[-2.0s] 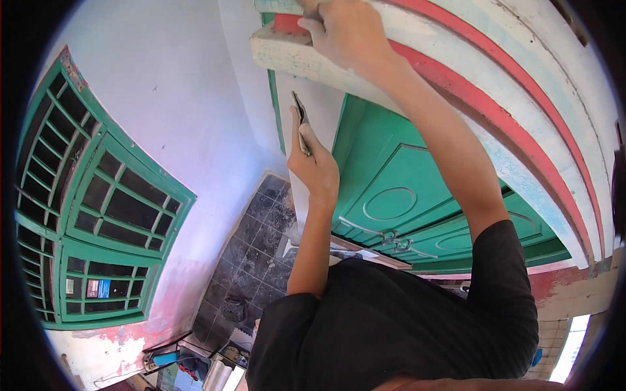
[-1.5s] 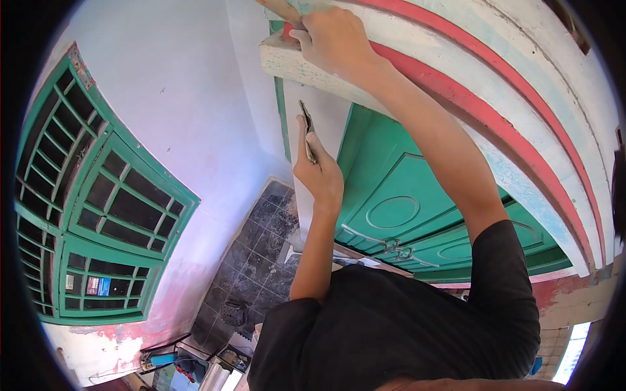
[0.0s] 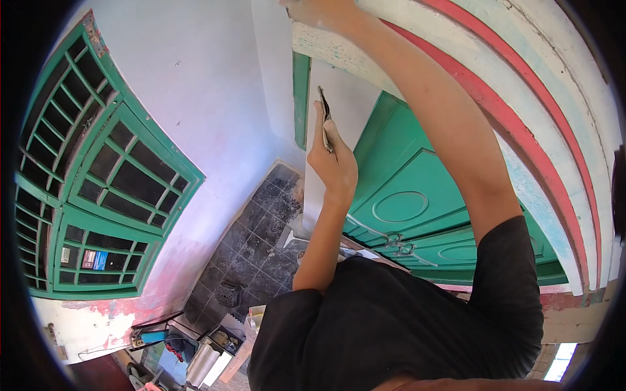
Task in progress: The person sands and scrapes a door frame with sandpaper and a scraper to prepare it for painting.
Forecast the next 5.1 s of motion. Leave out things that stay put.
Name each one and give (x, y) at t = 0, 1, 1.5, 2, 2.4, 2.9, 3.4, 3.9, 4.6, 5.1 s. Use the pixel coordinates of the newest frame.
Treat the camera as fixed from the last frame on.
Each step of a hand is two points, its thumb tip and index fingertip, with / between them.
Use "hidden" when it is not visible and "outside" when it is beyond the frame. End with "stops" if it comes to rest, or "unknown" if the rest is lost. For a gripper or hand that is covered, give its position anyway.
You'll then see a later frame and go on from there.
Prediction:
folded gray sandpaper: (326, 117) (313, 118) (313, 16) (318, 21) (343, 29) (386, 38) (393, 42) (379, 35) (388, 38) (358, 26)
metal scraper with wooden handle: hidden (295, 0) (422, 170) (448, 198) (437, 197) (431, 191) (429, 188) (423, 190) (416, 197) (405, 195)
left hand: (329, 122)/(316, 103) (315, 119)/(306, 104) (305, 35)/(313, 11) (303, 34)/(321, 22) (333, 34)/(349, 26) (369, 58)/(392, 46) (362, 58)/(394, 44) (350, 56)/(385, 43) (399, 57)/(395, 56) (352, 45)/(380, 36)
right hand: outside (294, 14)/(301, 12) (405, 164)/(406, 163) (433, 192)/(433, 189) (420, 194)/(419, 192) (416, 187)/(415, 185) (412, 186)/(410, 185) (404, 190)/(403, 189) (401, 198)/(400, 196) (387, 195)/(385, 194)

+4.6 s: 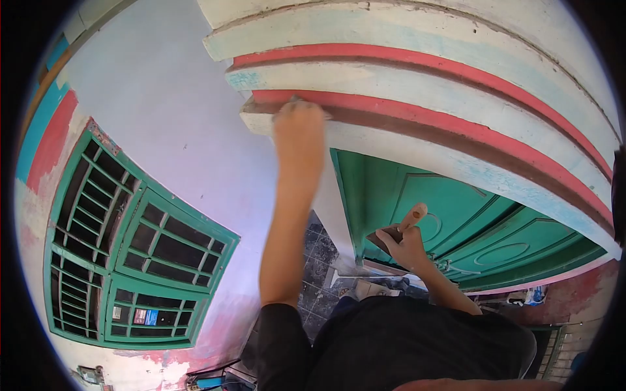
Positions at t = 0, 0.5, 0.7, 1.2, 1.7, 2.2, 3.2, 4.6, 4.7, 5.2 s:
folded gray sandpaper: (299, 105) (275, 105) (390, 127) (369, 110) (376, 112) (411, 120) (406, 120) (362, 225) (357, 228) (339, 244)
metal scraper with wooden handle: (397, 229) (385, 229) (378, 226) (392, 225) (404, 221) (483, 203) (509, 201) (415, 224) (409, 226) (385, 216)
left hand: (314, 118)/(314, 116) (277, 123)/(297, 103) (373, 146)/(401, 128) (369, 140)/(383, 122) (365, 134)/(388, 122) (396, 149)/(425, 134) (391, 149)/(419, 132) (356, 222)/(360, 218) (353, 223)/(359, 221) (331, 232)/(336, 231)
right hand: (380, 234)/(382, 231) (365, 235)/(367, 233) (360, 232)/(362, 230) (375, 230)/(378, 229) (385, 224)/(387, 223) (470, 184)/(465, 176) (500, 180)/(490, 181) (395, 227)/(397, 229) (388, 225)/(388, 227) (372, 216)/(375, 213)

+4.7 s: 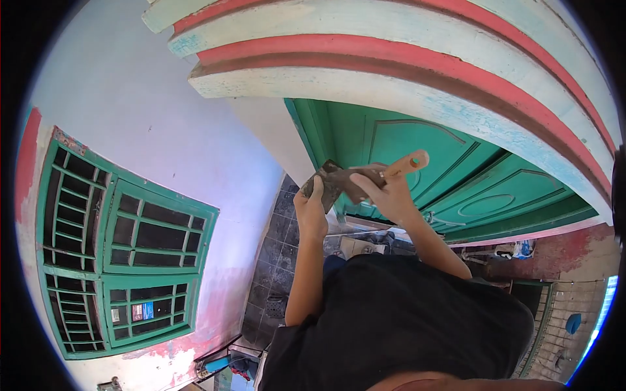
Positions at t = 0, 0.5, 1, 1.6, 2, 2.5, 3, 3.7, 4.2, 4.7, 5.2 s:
folded gray sandpaper: (324, 182) (309, 201) (303, 202) (298, 198) (321, 197) (329, 203) (345, 192) (352, 143) (352, 119) (380, 99) (360, 86)
metal scraper with wooden handle: (379, 175) (355, 167) (331, 185) (350, 188) (344, 186) (350, 192) (304, 192) (317, 169) (320, 157) (319, 135) (251, 95)
left hand: (319, 177)/(325, 174) (298, 190)/(305, 188) (291, 191)/(295, 189) (284, 195)/(294, 191) (298, 200)/(310, 190) (333, 190)/(315, 174) (287, 165)/(300, 172) (339, 148)/(320, 161) (342, 132)/(326, 151) (343, 110)/(327, 124) (273, 68)/(251, 101)
right hand: (355, 176)/(356, 178) (341, 169)/(344, 165) (314, 188)/(312, 183) (331, 192)/(333, 192) (327, 194)/(325, 191) (332, 202)/(332, 198) (350, 205)/(355, 197) (355, 176)/(349, 156) (368, 143)/(353, 124) (393, 120)/(381, 101) (366, 109)/(358, 94)

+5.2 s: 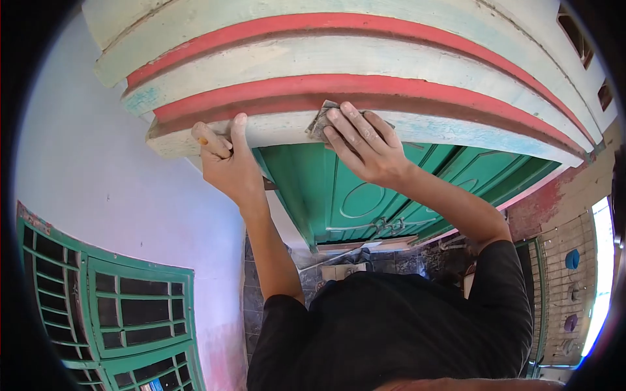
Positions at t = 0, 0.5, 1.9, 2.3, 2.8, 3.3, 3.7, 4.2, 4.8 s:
folded gray sandpaper: (333, 123) (353, 138) (361, 135) (389, 138) (326, 126) (276, 128) (384, 127) (432, 138) (384, 131)
metal scraper with wooden handle: (225, 152) (222, 151) (177, 169) (181, 171) (182, 171) (178, 170) stops
left hand: (243, 118)/(226, 159) (238, 119)/(221, 161) (200, 136)/(175, 159) (199, 138)/(176, 162) (199, 137)/(177, 161) (200, 139)/(177, 151) (196, 140)/(171, 152) (192, 140)/(172, 157) (189, 141)/(169, 162)
right hand: (341, 145)/(332, 132) (365, 143)/(357, 136) (355, 151)/(351, 134) (384, 150)/(381, 135) (333, 147)/(326, 129) (294, 144)/(288, 131) (382, 136)/(381, 123) (433, 141)/(436, 131) (390, 142)/(387, 129)

